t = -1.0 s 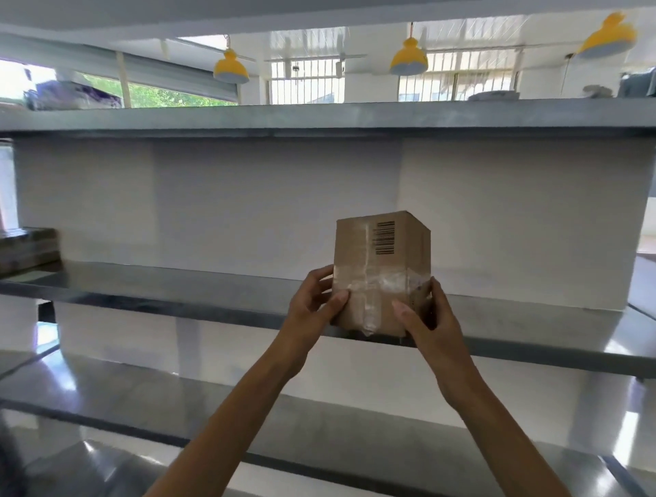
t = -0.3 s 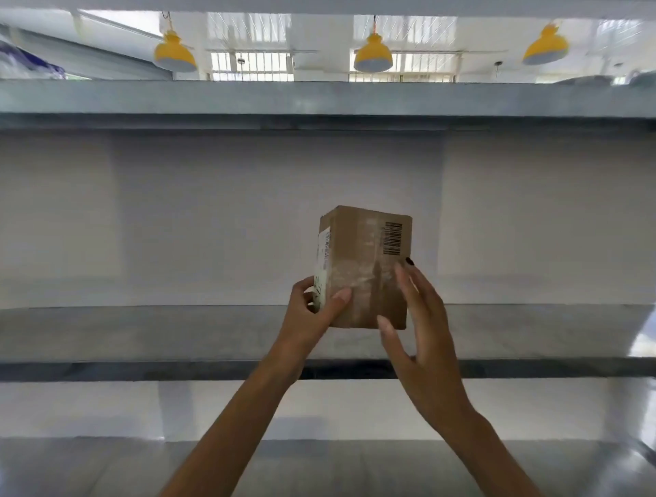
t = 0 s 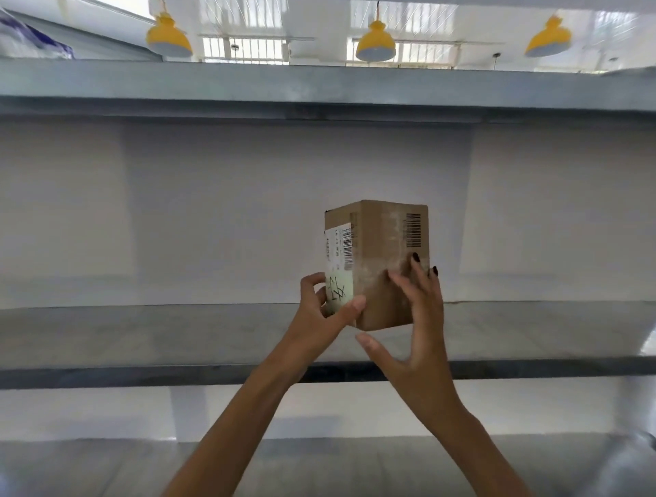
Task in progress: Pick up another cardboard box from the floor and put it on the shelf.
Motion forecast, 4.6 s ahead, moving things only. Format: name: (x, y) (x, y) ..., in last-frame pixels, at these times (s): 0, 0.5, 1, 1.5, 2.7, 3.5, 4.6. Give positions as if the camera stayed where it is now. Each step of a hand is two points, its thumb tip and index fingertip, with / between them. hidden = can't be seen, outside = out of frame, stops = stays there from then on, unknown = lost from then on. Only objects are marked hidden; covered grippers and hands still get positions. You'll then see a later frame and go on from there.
small cardboard box with green 泰安 note: (376, 264) (394, 252) (391, 262) (391, 264) (400, 262) (209, 290) outside
left hand: (362, 297)/(335, 271) (359, 290)/(357, 272) (373, 306)/(346, 260) (359, 313)/(334, 267) (343, 270)/(351, 269) (159, 343)/(158, 305) outside
right hand: (359, 325)/(395, 266) (413, 297)/(435, 258) (426, 274)/(430, 243) (413, 225)/(419, 228) (441, 283)/(449, 271) (254, 316)/(272, 293) outside/(0, 311)

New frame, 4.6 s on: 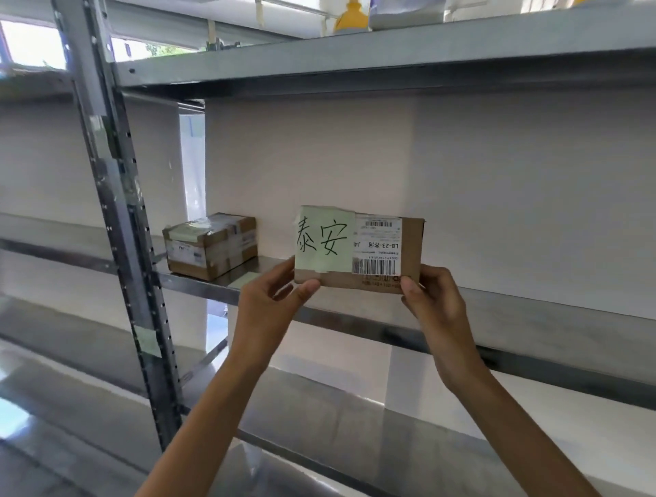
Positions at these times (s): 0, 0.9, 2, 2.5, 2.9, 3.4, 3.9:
small cardboard box with green 泰安 note: (359, 249) (284, 223) (203, 299) (122, 325) (96, 334) (96, 344) (131, 352)
left hand: (317, 284)/(308, 253) (256, 251)/(254, 229) (165, 322)/(173, 293) (84, 347)/(104, 314) (70, 355)/(67, 321) (66, 360)/(80, 328) (100, 367)/(121, 343)
right hand: (404, 280)/(403, 265) (303, 242)/(319, 231) (217, 326)/(235, 313) (135, 348)/(148, 342) (103, 358)/(126, 352) (92, 369)/(122, 361) (126, 374)/(151, 369)

